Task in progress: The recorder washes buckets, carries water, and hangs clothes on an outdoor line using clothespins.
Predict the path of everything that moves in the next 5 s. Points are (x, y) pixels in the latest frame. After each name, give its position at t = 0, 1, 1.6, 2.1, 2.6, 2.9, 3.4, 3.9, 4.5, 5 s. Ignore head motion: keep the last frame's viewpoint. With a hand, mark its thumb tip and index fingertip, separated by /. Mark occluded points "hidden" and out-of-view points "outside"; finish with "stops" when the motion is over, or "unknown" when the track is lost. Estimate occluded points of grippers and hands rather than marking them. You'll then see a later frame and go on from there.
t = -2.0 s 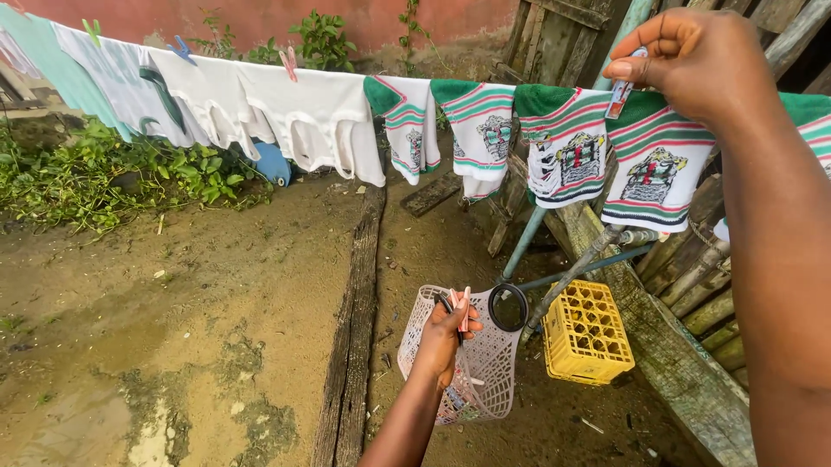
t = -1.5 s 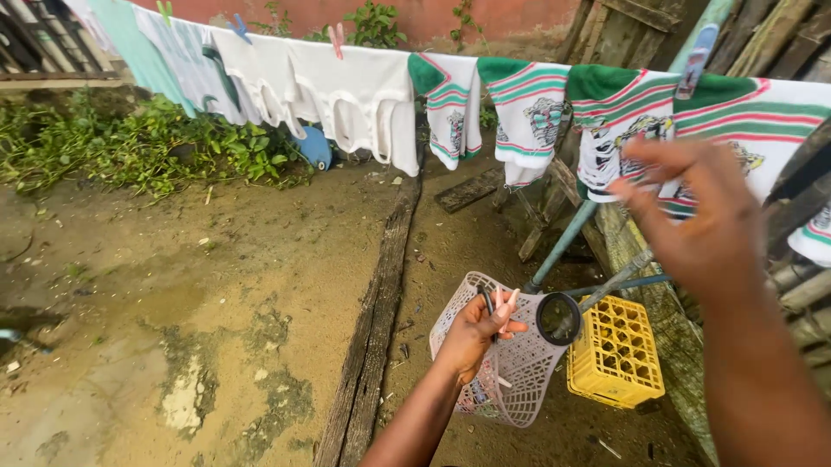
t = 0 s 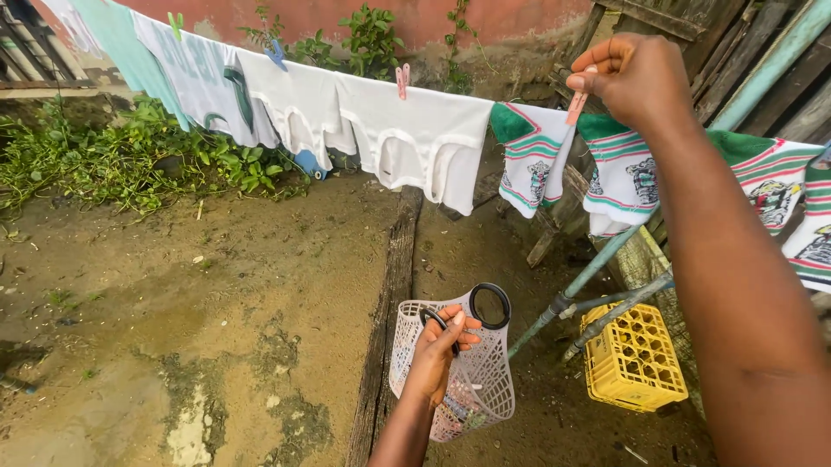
pink plastic peg basket with black ring handles: (454, 370) (440, 375) (264, 407) (150, 456) outside outside outside hidden hidden hidden
left hand: (458, 315)/(463, 309) (428, 331)/(429, 322) (252, 378)/(252, 368) (110, 444)/(107, 443) outside outside unknown
right hand: (576, 78)/(584, 63) (555, 104)/(585, 64) (310, 328)/(319, 294) (185, 386)/(188, 384) outside outside outside unknown

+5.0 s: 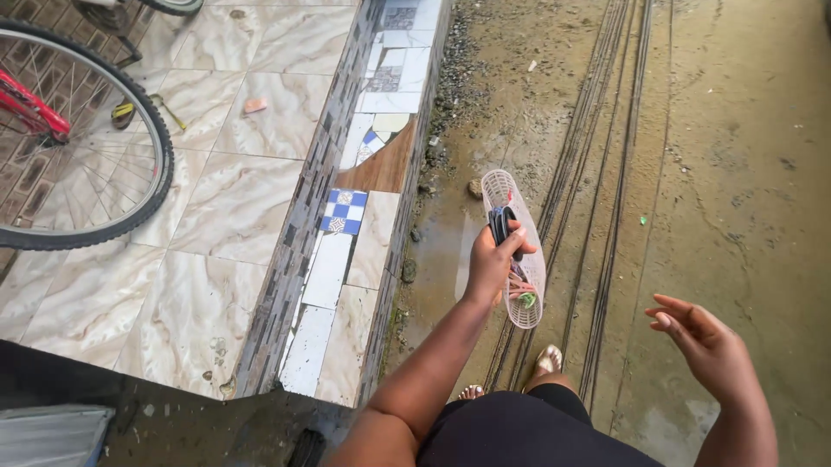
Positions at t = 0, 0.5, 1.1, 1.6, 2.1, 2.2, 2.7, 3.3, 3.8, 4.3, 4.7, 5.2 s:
pink plastic peg basket with black ring handles: (513, 250) (485, 186) (467, 103) (431, 5) (411, 44) (412, 41) (401, 62) (377, 126) (392, 137) (406, 59) outside outside
pink-orange bar of soap: (256, 105) (256, 105) (256, 105) (256, 105) (256, 105) (256, 105) (256, 105) (253, 112) (264, 121) (371, 40) outside outside
left hand: (518, 233)/(515, 228) (488, 159)/(478, 160) (435, 77)/(434, 81) outside/(414, 5) (401, 40)/(398, 50) (402, 39)/(398, 50) (396, 54)/(392, 68) (390, 118)/(393, 127) (403, 126)/(407, 135) (403, 58)/(406, 65) outside outside
right hand: (664, 317)/(658, 298) (709, 123)/(699, 117) (610, 23)/(600, 26) outside outside outside (347, 54)/(331, 57) (266, 122)/(246, 110) (276, 128)/(258, 126) (371, 53)/(358, 58) outside outside

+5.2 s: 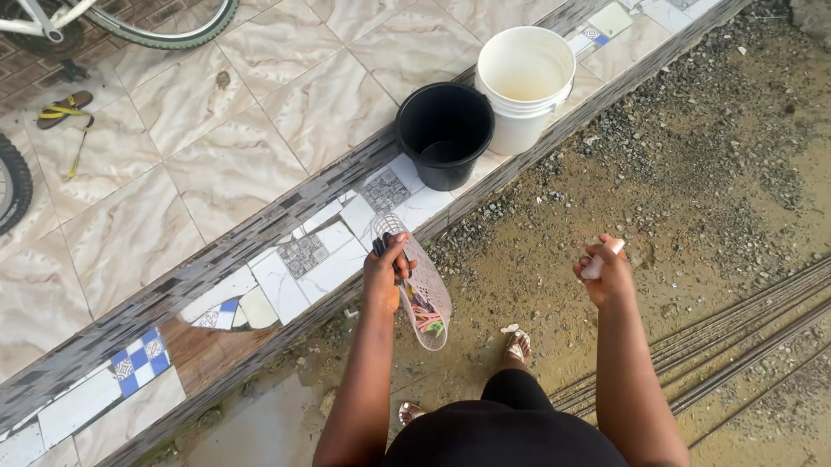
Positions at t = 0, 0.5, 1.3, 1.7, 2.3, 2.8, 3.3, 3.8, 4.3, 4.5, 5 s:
pink plastic peg basket with black ring handles: (414, 283) (480, 210) (477, 192) (474, 166) (457, 182) (483, 130) (563, 44) outside outside outside outside
pink-orange bar of soap: (601, 259) (667, 175) (590, 102) (593, 94) (590, 17) outside outside outside outside outside outside
black bucket: (445, 134) (445, 134) (445, 134) (444, 134) (437, 150) (469, 110) (520, 21) outside outside outside outside
white bucket: (525, 86) (525, 86) (525, 86) (525, 86) (528, 54) (563, 41) (713, 0) outside outside outside outside
left hand: (400, 238)/(405, 246) (449, 179)/(451, 182) (454, 176)/(455, 180) (443, 159)/(445, 159) (424, 160)/(429, 162) (466, 91)/(469, 103) outside outside outside outside outside
right hand: (593, 249)/(604, 236) (654, 172)/(655, 162) (579, 109)/(582, 110) (585, 98)/(584, 102) (575, 35)/(576, 30) (583, 12)/(580, 10) outside outside outside outside outside

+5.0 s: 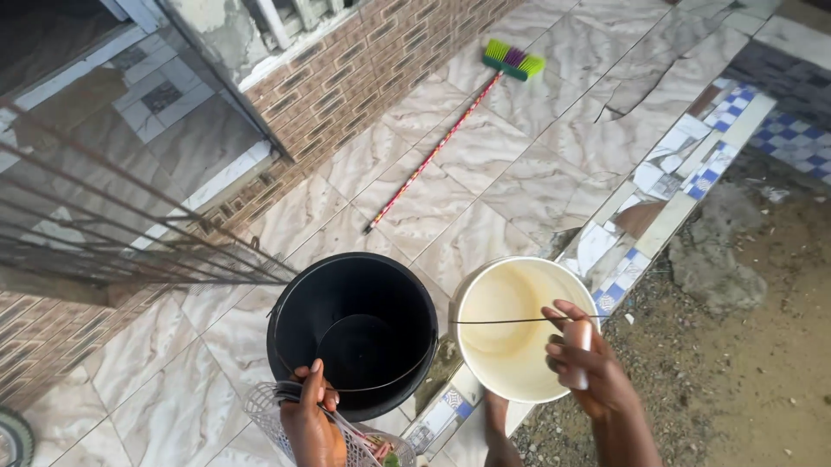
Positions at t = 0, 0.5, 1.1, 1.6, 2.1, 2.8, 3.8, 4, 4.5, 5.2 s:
pink plastic peg basket with black ring handles: (340, 435) (407, 296) (303, 192) (161, 107) (42, 165) outside outside outside outside outside
pink-orange bar of soap: (575, 353) (626, 222) (534, 103) outside outside outside outside outside outside outside
black bucket: (352, 336) (413, 185) (322, 77) outside outside outside outside outside outside outside
white bucket: (526, 330) (589, 241) (479, 146) (306, 24) (207, 45) (34, 6) outside outside outside outside
left hand: (317, 362)/(313, 371) (379, 194)/(370, 204) (260, 33)/(261, 54) outside outside outside outside outside outside outside
right hand: (556, 351)/(558, 307) (604, 216)/(598, 185) (518, 106)/(505, 87) outside outside outside outside outside outside outside

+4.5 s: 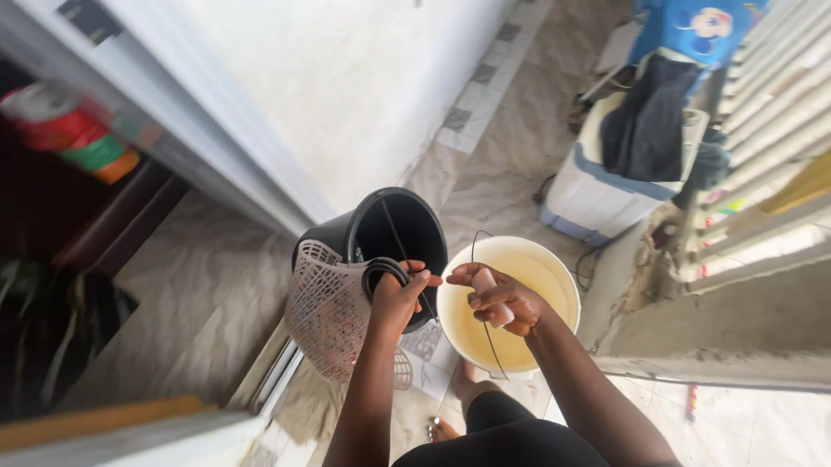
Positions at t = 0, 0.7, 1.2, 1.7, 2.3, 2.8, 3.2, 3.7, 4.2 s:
pink plastic peg basket with black ring handles: (338, 314) (496, 197) (583, 116) (665, 141) (660, 129) (660, 129) (660, 129) hidden hidden
pink-orange bar of soap: (492, 297) (611, 226) (603, 278) (591, 301) (595, 262) (512, 263) (401, 279) (293, 307) (121, 281)
black bucket: (383, 253) (609, 146) (618, 189) (612, 229) (651, 184) (540, 190) (371, 200) (209, 256) (17, 304)
white bucket: (508, 305) (606, 258) (596, 269) (574, 282) (566, 242) (461, 285) (367, 321) (272, 331) (96, 288)
left hand: (425, 271)/(422, 268) (575, 142)/(576, 146) (630, 68)/(618, 75) (691, 93)/(689, 87) (623, 112)/(625, 106) (541, 229)/(542, 245) (396, 231)/(407, 236) (216, 258)/(231, 255) (45, 268)/(60, 268)
right hand: (481, 306)/(463, 274) (596, 224)/(603, 181) (586, 271)/(608, 257) (602, 303)/(603, 286) (584, 246)/(604, 250) (495, 255)/(509, 236) (384, 279)/(391, 249) (280, 323)/(283, 303) (101, 292)/(108, 274)

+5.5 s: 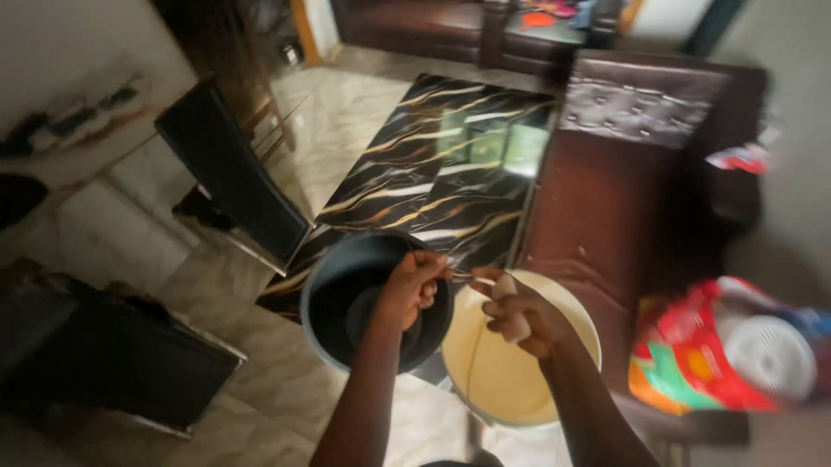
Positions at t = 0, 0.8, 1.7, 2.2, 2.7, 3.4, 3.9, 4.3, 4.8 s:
pink-orange bar of soap: (509, 309) (467, 69) outside outside outside outside hidden hidden hidden
black bucket: (374, 304) (386, 84) outside outside outside outside outside outside outside
white bucket: (519, 349) (474, 64) outside outside outside outside outside outside outside
multicoloured patterned curtain: hidden hidden outside outside outside outside outside outside (830, 50)
left hand: (438, 253)/(433, 255) (448, 53)/(443, 61) outside outside outside outside outside outside outside
right hand: (494, 301)/(477, 268) (461, 62)/(451, 57) outside outside outside outside outside outside outside

